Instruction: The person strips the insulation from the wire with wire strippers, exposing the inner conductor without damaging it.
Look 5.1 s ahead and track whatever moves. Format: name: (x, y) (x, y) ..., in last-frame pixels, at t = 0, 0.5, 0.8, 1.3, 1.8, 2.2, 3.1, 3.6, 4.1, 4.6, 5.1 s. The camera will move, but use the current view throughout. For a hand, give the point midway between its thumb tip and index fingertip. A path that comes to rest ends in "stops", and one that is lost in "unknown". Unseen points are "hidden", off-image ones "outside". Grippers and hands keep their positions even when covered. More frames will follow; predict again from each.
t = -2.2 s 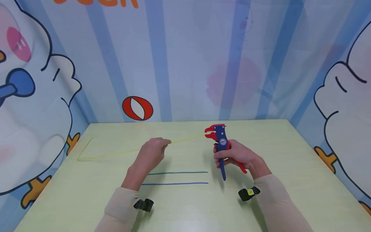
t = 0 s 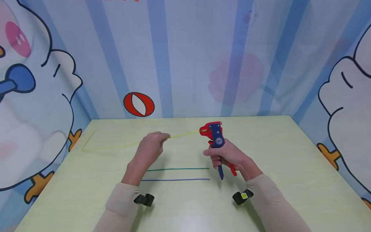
red and blue wire stripper: (219, 141) (219, 141) (219, 140) (219, 140) (219, 141) (220, 141) (218, 139) (222, 138) (227, 137) (227, 144) (227, 146)
right hand: (207, 150) (206, 151) (207, 151) (207, 150) (207, 151) (207, 151) (207, 148) (211, 148) (215, 146) (219, 151) (222, 155)

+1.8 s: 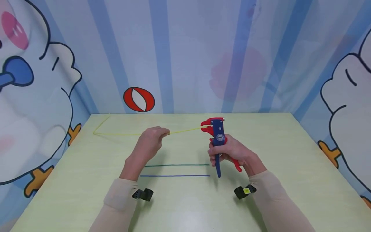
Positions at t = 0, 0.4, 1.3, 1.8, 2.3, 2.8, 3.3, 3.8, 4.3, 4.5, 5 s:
red and blue wire stripper: (220, 138) (221, 138) (219, 136) (223, 135) (228, 134) (228, 141) (228, 143) stops
long bent yellow wire: (139, 135) (138, 135) (137, 134) (135, 134) (135, 135) (135, 139) (134, 143) (134, 143) (134, 144) (133, 145) (133, 148)
left hand: (169, 133) (169, 133) (168, 133) (166, 133) (167, 136) (169, 140) (169, 145) (170, 147) (167, 148) (160, 146) (162, 147)
right hand: (207, 148) (208, 148) (208, 145) (212, 145) (216, 143) (220, 148) (222, 152) stops

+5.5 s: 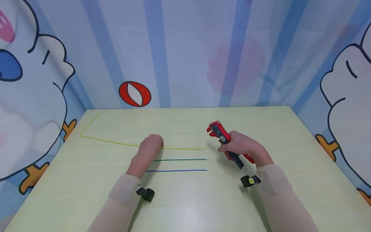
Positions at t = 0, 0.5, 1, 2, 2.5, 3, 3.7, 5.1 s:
red and blue wire stripper: (224, 140) (226, 138) (226, 139) (227, 126) (225, 122) (223, 125) (222, 126) (215, 132)
short green wire: (173, 160) (173, 160) (173, 159) (170, 144) (172, 128) (174, 125) (177, 124) (170, 119)
left hand: (162, 143) (168, 151) (168, 155) (165, 147) (169, 132) (169, 128) (169, 129) (162, 121)
right hand: (218, 148) (218, 146) (218, 147) (218, 133) (211, 132) (211, 139) (211, 140) (203, 143)

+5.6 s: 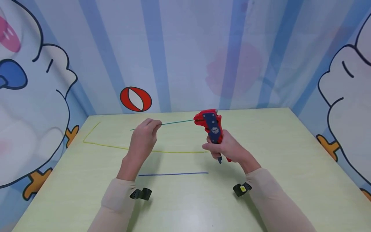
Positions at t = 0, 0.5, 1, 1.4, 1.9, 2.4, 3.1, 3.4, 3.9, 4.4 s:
red and blue wire stripper: (215, 130) (219, 128) (224, 126) stops
short green wire: (167, 124) (166, 132) (170, 154) (173, 158) (174, 158) (174, 158) stops
left hand: (163, 126) (165, 132) (168, 151) (171, 153) (171, 154) (171, 154) (172, 155) stops
right hand: (205, 144) (207, 140) (210, 139) (211, 139) (211, 138) (210, 136) stops

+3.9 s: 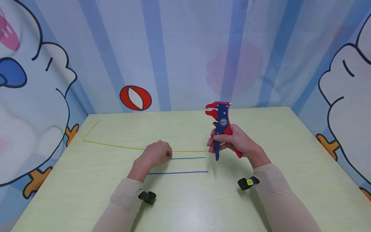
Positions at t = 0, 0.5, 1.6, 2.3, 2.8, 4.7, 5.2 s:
short blue wire: (173, 173) (173, 173) (173, 173) (175, 172) (171, 153) (172, 124) (172, 124)
left hand: (171, 155) (172, 156) (173, 168) (173, 166) (170, 152) (168, 125) (168, 125)
right hand: (210, 133) (210, 134) (211, 134) (212, 134) (211, 135) (208, 140) (210, 142)

